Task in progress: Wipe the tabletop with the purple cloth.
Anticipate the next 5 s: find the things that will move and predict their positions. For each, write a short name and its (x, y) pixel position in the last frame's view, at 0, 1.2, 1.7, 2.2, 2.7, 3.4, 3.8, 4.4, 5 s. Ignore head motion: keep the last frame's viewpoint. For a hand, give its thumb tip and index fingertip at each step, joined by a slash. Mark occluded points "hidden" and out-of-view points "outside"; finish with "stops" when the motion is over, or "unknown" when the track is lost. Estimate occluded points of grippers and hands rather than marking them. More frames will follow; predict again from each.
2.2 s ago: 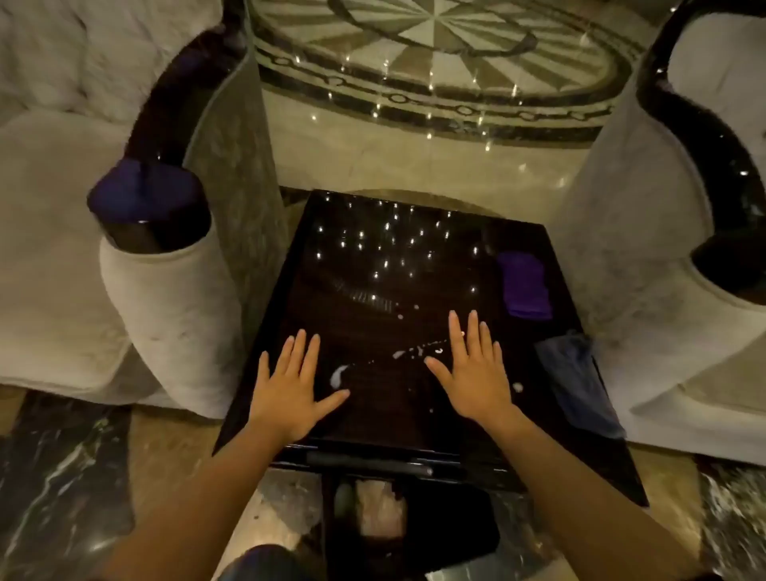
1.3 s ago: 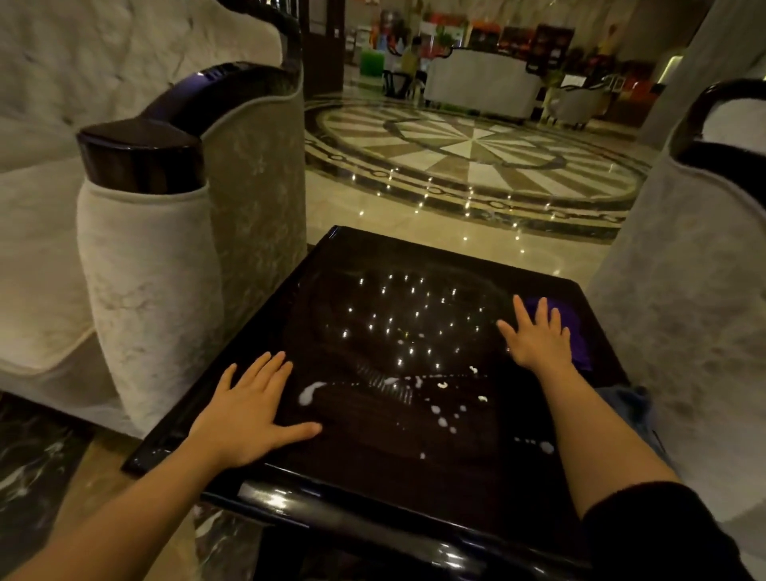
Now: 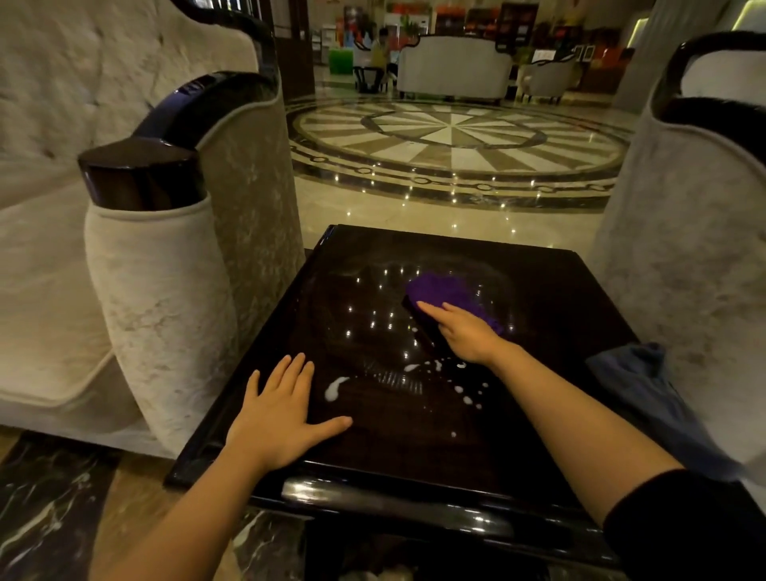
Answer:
purple cloth: (450, 303) (362, 369) (388, 484) (530, 349) (538, 392) (469, 383) (438, 414) outside (484, 560)
left hand: (348, 422)/(311, 353) (351, 440)/(310, 352) (323, 393)/(318, 360) (332, 389)/(317, 356) (321, 400)/(308, 371) (335, 402)/(324, 369) (329, 391)/(316, 359) stops
right hand: (442, 322)/(421, 300) (353, 375)/(331, 364) (385, 485)/(351, 477) (538, 349)/(515, 329) (532, 376)/(543, 353) (453, 366)/(445, 344) (431, 401)/(411, 378) (444, 572)/(411, 538) (468, 531)/(438, 478)

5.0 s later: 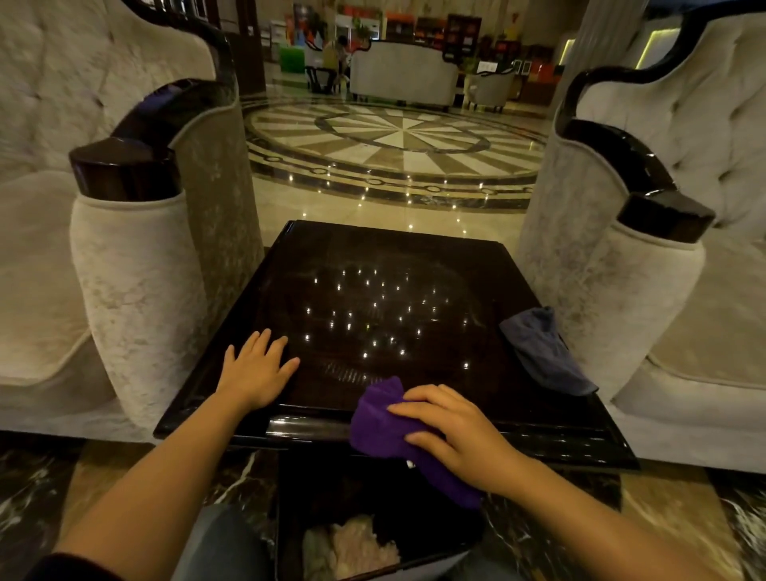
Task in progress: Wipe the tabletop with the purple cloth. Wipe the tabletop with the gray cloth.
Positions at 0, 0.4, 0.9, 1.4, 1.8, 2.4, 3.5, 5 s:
purple cloth: (409, 437) (387, 445) (392, 434) (394, 418) (408, 361) (405, 361) (491, 273) (496, 283)
gray cloth: (545, 350) (545, 350) (545, 350) (545, 350) (545, 350) (545, 350) (545, 350) (401, 371)
left hand: (295, 355)/(282, 333) (377, 441)/(390, 410) (361, 406)/(374, 398) (363, 390)/(371, 366) (385, 325)/(382, 298) (333, 338)/(329, 312) (344, 328)/(342, 304) (294, 356)/(291, 328)
right hand: (401, 428)/(380, 397) (377, 439)/(370, 392) (416, 434)/(407, 407) (417, 407)/(404, 379) (435, 361)/(435, 345) (400, 372)/(386, 346) (482, 283)/(491, 268) (383, 394)/(371, 354)

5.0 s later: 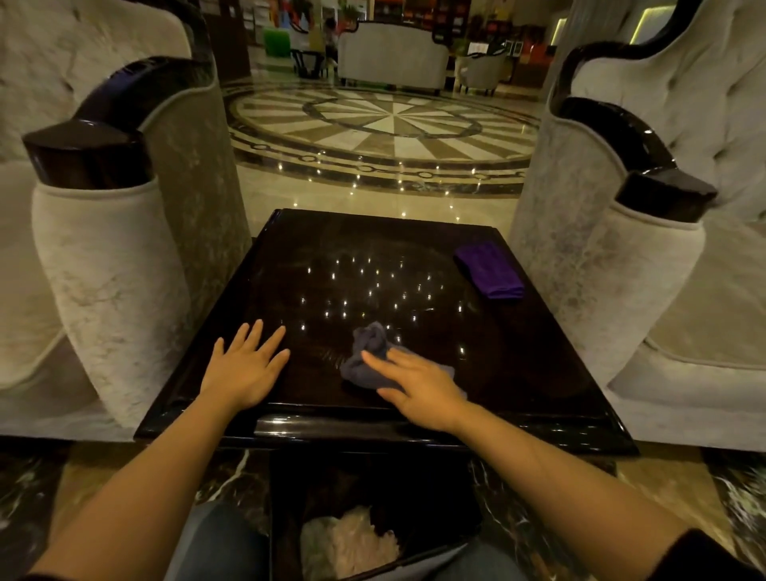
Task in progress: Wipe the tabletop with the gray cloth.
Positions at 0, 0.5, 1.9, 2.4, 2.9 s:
gray cloth: (393, 364) (389, 333) (319, 393) (451, 344) (523, 339)
right hand: (376, 387)/(363, 346) (404, 349)/(383, 318) (320, 408)/(286, 390) (457, 349)/(435, 323) (490, 333)/(500, 315)

